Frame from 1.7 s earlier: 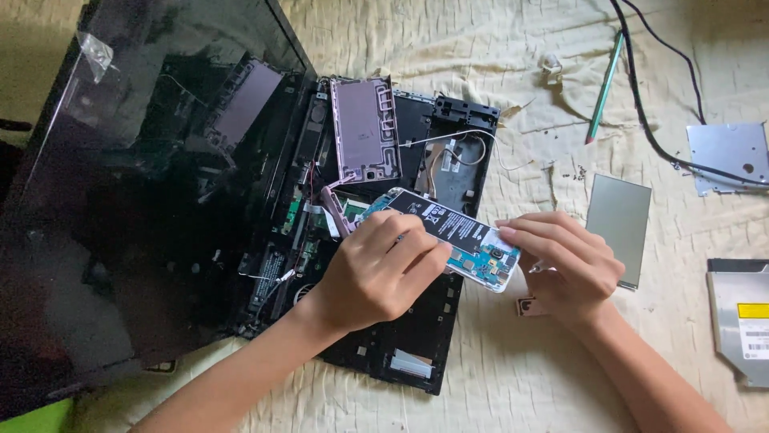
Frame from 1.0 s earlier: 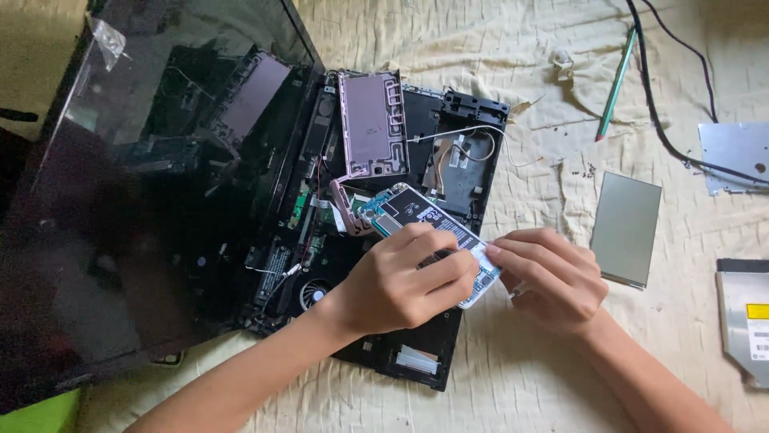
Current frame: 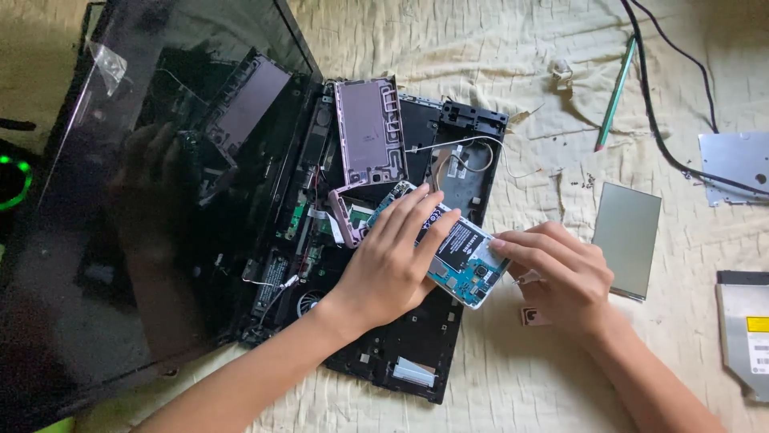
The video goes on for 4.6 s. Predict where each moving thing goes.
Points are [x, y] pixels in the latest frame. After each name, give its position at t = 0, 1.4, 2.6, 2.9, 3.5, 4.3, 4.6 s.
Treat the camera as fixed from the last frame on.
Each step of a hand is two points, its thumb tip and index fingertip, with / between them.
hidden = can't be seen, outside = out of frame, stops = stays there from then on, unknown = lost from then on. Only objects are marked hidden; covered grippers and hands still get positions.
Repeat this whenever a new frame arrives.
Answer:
opened smartphone with exposed battery and blue circuit board: [440, 244] [443, 235] [448, 229] [450, 229] [453, 210] stops
small white screwdriver: [527, 278] [526, 270] [532, 257] [537, 255] [536, 245] [657, 200] [635, 188]
left hand: [420, 254]/[461, 208] [438, 248]/[472, 235] [439, 252]/[469, 234] [438, 252]/[469, 234] [438, 249]/[454, 226] [441, 256]/[457, 217] [440, 255]/[458, 220]
right hand: [516, 246]/[493, 242] [518, 249]/[498, 234] [530, 242]/[502, 223] [536, 244]/[505, 220] [517, 235]/[508, 217] [635, 193]/[640, 164] [614, 194]/[633, 171]

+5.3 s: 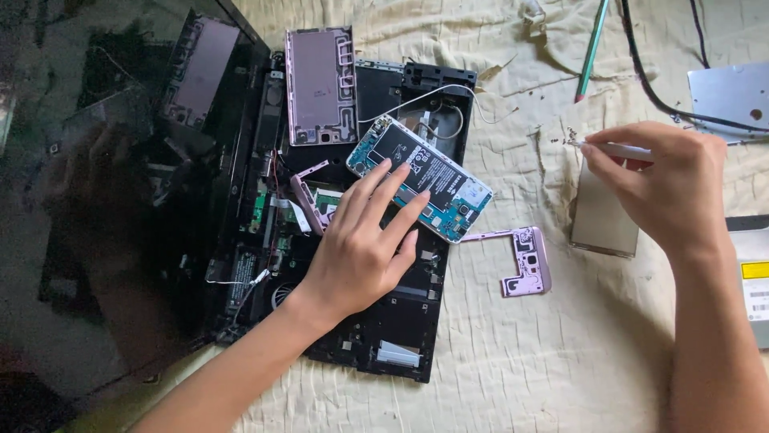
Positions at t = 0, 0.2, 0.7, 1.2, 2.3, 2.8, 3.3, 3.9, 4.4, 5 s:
small white screwdriver: [622, 150] [621, 150] [622, 148] [631, 147] [631, 147] [481, 235] [491, 245] stops
left hand: [411, 233]/[424, 192] [411, 232]/[425, 192] [411, 232]/[426, 192] [412, 232]/[426, 193] [413, 235]/[425, 197] [439, 253]/[434, 228] [436, 253]/[431, 247] [434, 246]/[426, 234] [434, 247]/[423, 238] [425, 241]/[420, 237]
right hand: [592, 153]/[592, 136] [589, 151]/[591, 136] [613, 138]/[617, 136] [597, 151]/[601, 133] [613, 138]/[613, 136] [469, 228]/[467, 233] [464, 238]/[456, 246] [464, 239]/[456, 247] [467, 236]/[461, 244] [464, 238]/[455, 243]

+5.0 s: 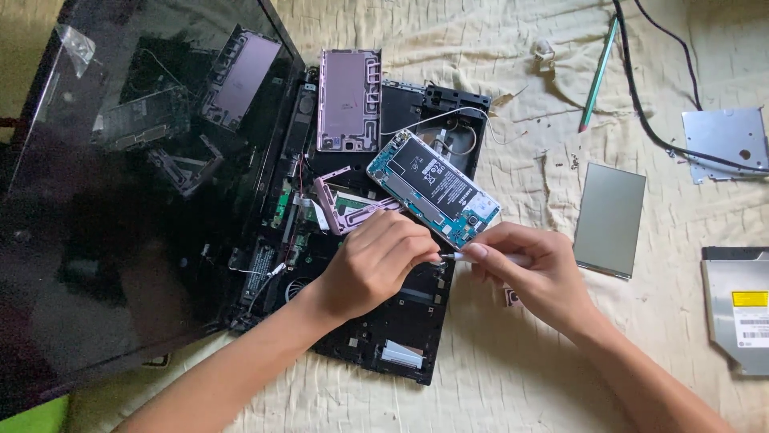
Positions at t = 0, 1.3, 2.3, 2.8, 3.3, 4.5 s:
small white screwdriver: [500, 257] [499, 258] [496, 259] [484, 262] [479, 260] [478, 255]
left hand: [443, 248]/[437, 245] [432, 243]/[448, 257] [438, 253]/[429, 270] [439, 256]/[419, 277] [438, 250]/[417, 274] [439, 246]/[423, 268]

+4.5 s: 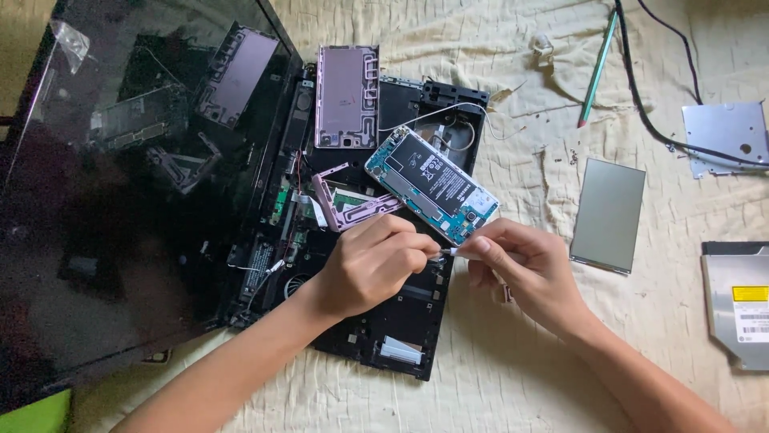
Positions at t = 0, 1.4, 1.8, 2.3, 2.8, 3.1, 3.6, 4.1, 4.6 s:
left hand: [439, 243]/[422, 266] [438, 246]/[426, 267] [438, 244]/[426, 267] [443, 252]/[433, 263] [457, 285]/[448, 253] [457, 290]/[448, 254] [460, 292]/[451, 252] [457, 317]/[449, 250] [455, 315]/[448, 250]
right hand: [481, 242]/[465, 253] [483, 239]/[468, 252] [479, 242]/[464, 255] [473, 245]/[460, 257] [473, 243]/[460, 257] [473, 244]/[458, 254] [455, 265]/[449, 259] [452, 266]/[447, 262] [451, 269]/[445, 264]

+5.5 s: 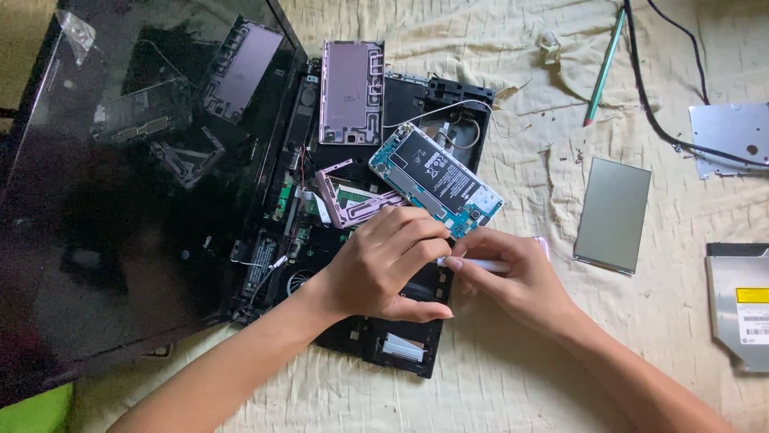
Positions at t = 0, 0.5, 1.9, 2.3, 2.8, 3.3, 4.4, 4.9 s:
small white screwdriver: [482, 265] [482, 263] [483, 265] [482, 262] [481, 263] [485, 261] [618, 187] [567, 102]
left hand: [459, 319]/[451, 247] [460, 321]/[450, 246] [456, 312]/[447, 242] [436, 285]/[434, 231] [423, 257]/[426, 223] [408, 254]/[420, 234] [430, 225]/[419, 184] [422, 227]/[415, 181]
right hand: [456, 265]/[449, 261] [457, 265]/[450, 260] [457, 265]/[450, 261] [457, 264]/[452, 261] [457, 265]/[452, 261] [460, 260]/[454, 257] [566, 192]/[583, 172] [509, 114]/[529, 109]

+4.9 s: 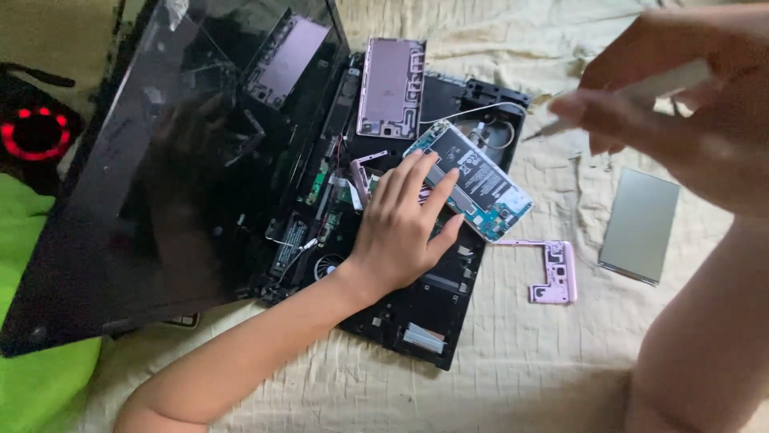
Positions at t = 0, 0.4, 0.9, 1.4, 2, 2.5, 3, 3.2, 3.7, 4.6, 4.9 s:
small white screwdriver: [625, 96] [542, 178] [555, 189] [553, 203] [547, 203] [546, 204] [534, 209] [533, 212] [519, 211] [526, 212] [537, 213]
left hand: [456, 215]/[452, 171] [486, 253]/[499, 203] [488, 254]/[491, 197] [490, 258]/[498, 211] [490, 260]/[497, 212] [490, 261]/[497, 213] [488, 257]/[497, 212] [486, 256]/[494, 211] [483, 251]/[494, 209] stops
right hand: [564, 105]/[583, 102] [537, 197]/[526, 179] [546, 204]/[541, 197] [537, 222]/[538, 209] [532, 219]/[529, 209] [534, 221]/[529, 212] [520, 219]/[520, 215] [517, 221]/[525, 212] [524, 222]/[529, 206] [529, 230]/[531, 210] [514, 210]/[538, 199]

